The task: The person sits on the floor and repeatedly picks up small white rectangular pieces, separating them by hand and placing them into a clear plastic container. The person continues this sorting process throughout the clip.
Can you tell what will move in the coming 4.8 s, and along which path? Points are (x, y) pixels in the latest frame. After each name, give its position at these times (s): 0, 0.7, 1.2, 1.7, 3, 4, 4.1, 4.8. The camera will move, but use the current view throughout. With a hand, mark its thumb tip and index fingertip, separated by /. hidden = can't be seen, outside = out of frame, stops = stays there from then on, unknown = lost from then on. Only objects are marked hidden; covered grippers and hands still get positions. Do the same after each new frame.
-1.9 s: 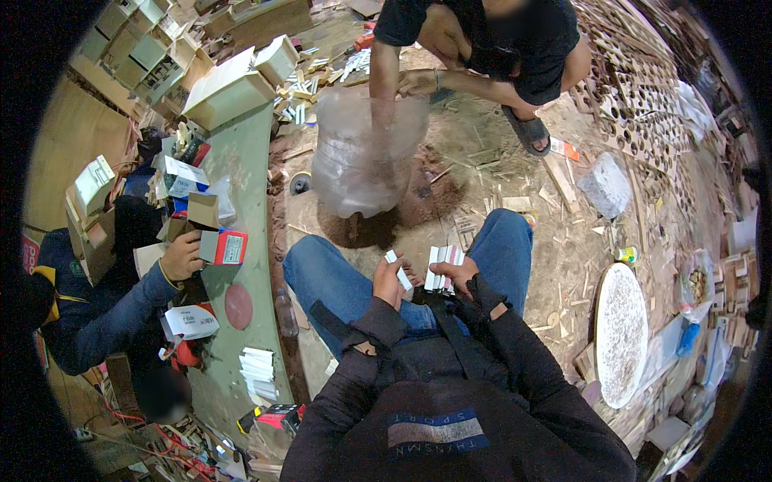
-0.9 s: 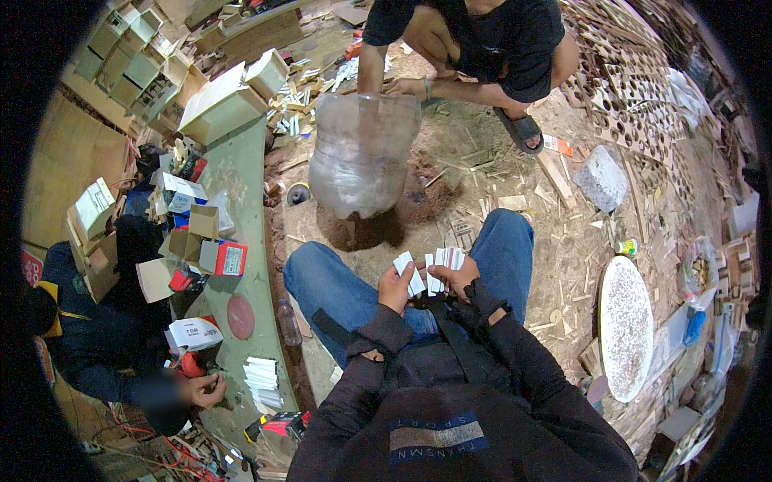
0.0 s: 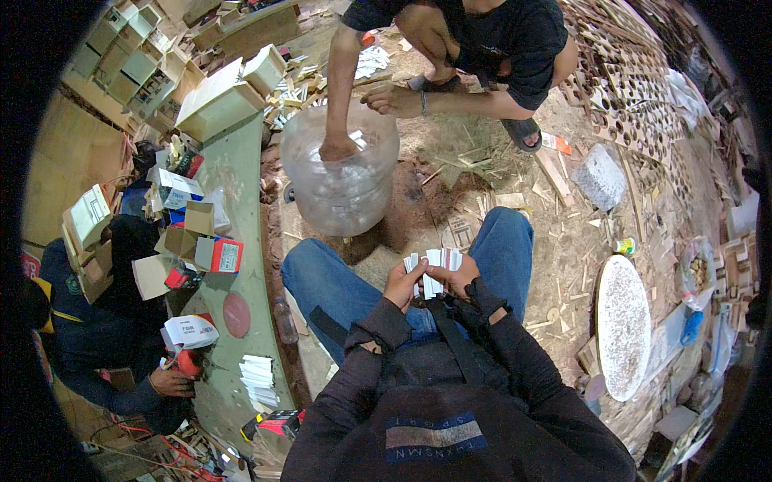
left hand: (422, 261)/(426, 262) (426, 262)/(429, 265) (421, 260)/(424, 263) (415, 259)/(416, 261) (406, 251)/(409, 257) (426, 259)/(422, 258) (424, 258)/(421, 257) (421, 249)/(418, 245)

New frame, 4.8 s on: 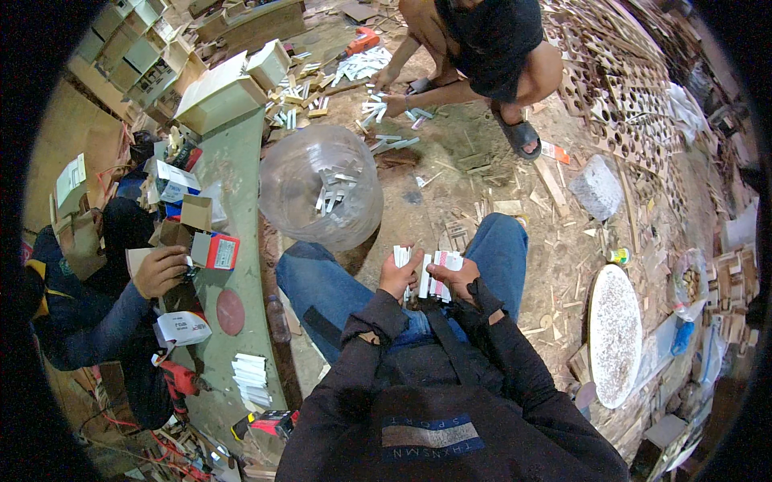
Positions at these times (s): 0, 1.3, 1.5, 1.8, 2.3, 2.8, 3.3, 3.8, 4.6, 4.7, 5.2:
bunch of small white strips: (404, 265) (405, 272) (409, 265) (411, 268) (403, 271) (420, 273) (418, 273) (414, 268) (416, 272) (418, 273) (363, 284)
bunch of white strips with pink marks: (443, 271) (445, 270) (444, 270) (444, 272) (447, 271) (452, 269) (450, 268) (450, 268) (449, 268) (450, 267) (463, 265)
left hand: (419, 252)/(416, 248) (416, 253)/(414, 249) (424, 257)/(423, 257) (425, 259)/(425, 262) (413, 249)/(413, 253) (438, 275)/(433, 268) (433, 264)/(432, 264) (426, 263)/(424, 260) (426, 260)/(429, 260) (430, 264)/(431, 263) (376, 282)/(371, 269)
right hand: (432, 266)/(434, 265) (433, 266)/(437, 265) (432, 268)/(434, 266) (431, 270)/(434, 268) (437, 261)/(435, 259) (441, 258)/(440, 259) (437, 262)/(440, 266) (438, 260)/(442, 260) (438, 258)/(440, 255) (440, 258)/(441, 256) (452, 250)/(449, 248)

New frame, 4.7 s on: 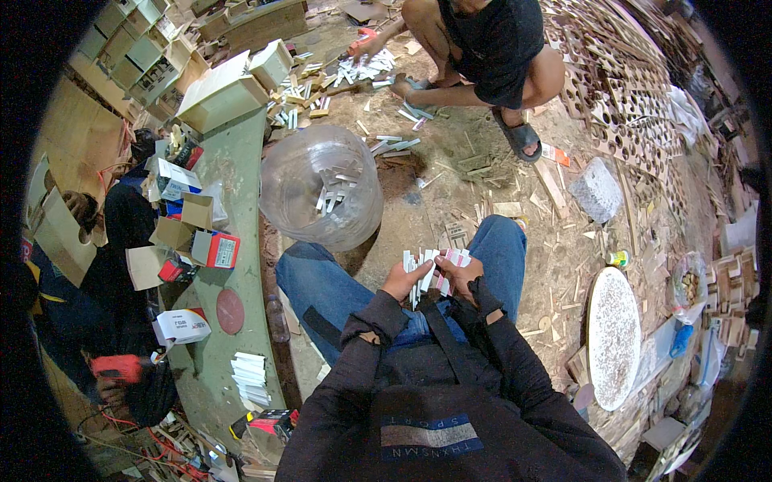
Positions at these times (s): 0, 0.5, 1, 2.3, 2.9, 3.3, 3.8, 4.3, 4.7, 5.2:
bunch of small white strips: (417, 274) (364, 284) (308, 307) hidden (249, 366) stops
bunch of white strips with pink marks: (450, 269) (463, 266) (454, 264) (456, 267) (447, 271) (434, 277) (431, 282) (432, 275) stops
left hand: (429, 265)/(430, 264) (376, 282)/(371, 270) (317, 297)/(291, 294) (225, 354)/(220, 356) (240, 363)/(238, 374) (281, 308)/(282, 309) (417, 270)/(425, 271) (413, 258)/(415, 254) (423, 265)/(425, 263) (400, 251)/(404, 256)
right hand: (439, 259)/(441, 257) (452, 251)/(449, 249) (445, 246)/(446, 254) (447, 257)/(443, 254) (439, 267)/(437, 265) (426, 273)/(425, 266) (421, 281)/(424, 274) (428, 273)/(422, 264) (424, 276)/(423, 271) (435, 271)/(425, 260)

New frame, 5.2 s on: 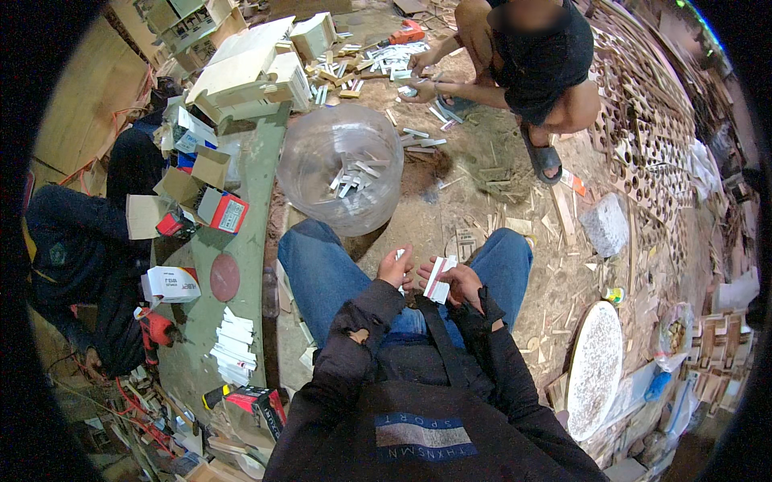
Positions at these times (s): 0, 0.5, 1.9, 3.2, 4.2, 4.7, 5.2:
bunch of white strips with pink marks: (439, 278) (437, 278) (435, 277) (437, 279) (433, 278) (435, 276) (414, 267)
left hand: (409, 246)/(412, 252) (432, 265)/(433, 264) (422, 255)/(425, 260) (407, 246)/(407, 258) (427, 259)/(427, 259) (419, 246)/(429, 253) (416, 242)/(425, 239)
right hand: (442, 272)/(432, 260) (434, 274)/(433, 268) (437, 268)/(436, 271) (441, 275)/(431, 260) (441, 269)/(439, 261) (447, 258)/(443, 246) (422, 256)/(420, 239)

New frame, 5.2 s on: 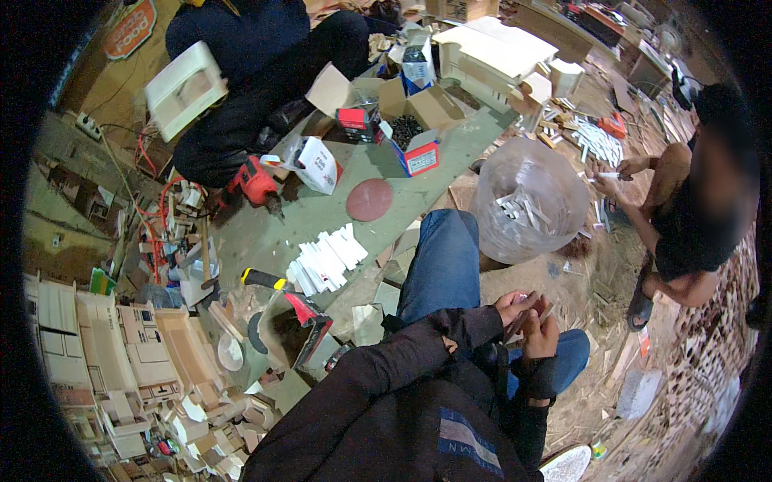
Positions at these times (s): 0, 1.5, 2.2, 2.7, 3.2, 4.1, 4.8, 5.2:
bunch of white strips with pink marks: (526, 316) (342, 247) stops
handful of long white strips: hidden hidden hidden hidden hidden hidden (544, 203) (566, 219)
clear plastic container: (530, 200) (530, 200) (530, 200) (548, 224) (552, 234) (555, 239) (528, 203) (529, 202)
left hand: (534, 298)/(537, 300) (458, 246)/(454, 235) (481, 253)/(488, 256) (482, 261)/(487, 258) (480, 261)/(485, 260) (479, 256)/(484, 255) (477, 242)/(478, 236) (423, 251)/(429, 245)
right hand: (533, 312)/(538, 298) (495, 319)/(504, 295) (525, 208)/(539, 203) (538, 235)/(539, 218) (537, 233)/(543, 226) (532, 240)/(541, 232) (551, 225)/(541, 216) (556, 205)/(555, 214)

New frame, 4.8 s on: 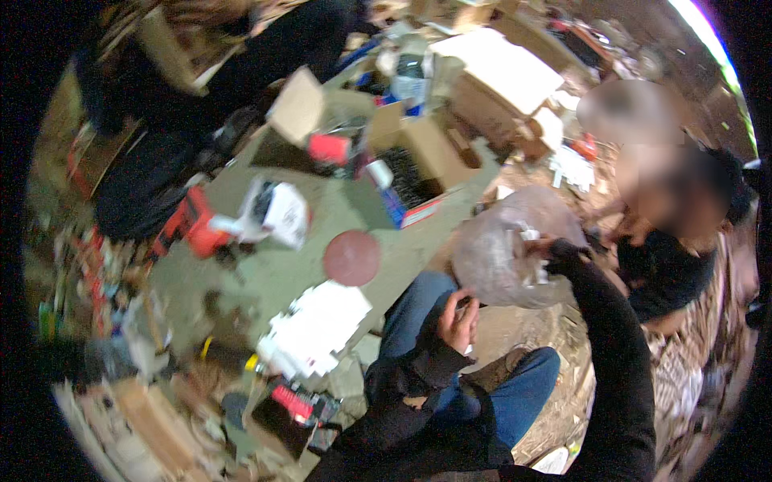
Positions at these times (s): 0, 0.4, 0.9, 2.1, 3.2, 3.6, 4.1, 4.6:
handful of long white strips: (531, 245) (554, 263) (480, 416) (479, 426) (495, 409) (483, 421) (481, 416) (497, 414)
left hand: (477, 303)/(473, 292) (428, 327)/(432, 318) (506, 368)/(504, 341) (503, 375)/(502, 377) (488, 441)/(489, 397) (478, 446)/(471, 404) (473, 444)/(459, 404) (448, 456)/(448, 438)
right hand: (536, 267)/(527, 258) (545, 249)/(543, 257) (474, 413)/(471, 401) (489, 429)/(477, 395) (501, 400)/(507, 386) (500, 412)/(501, 395) (490, 404)/(492, 394) (505, 399)/(500, 390)

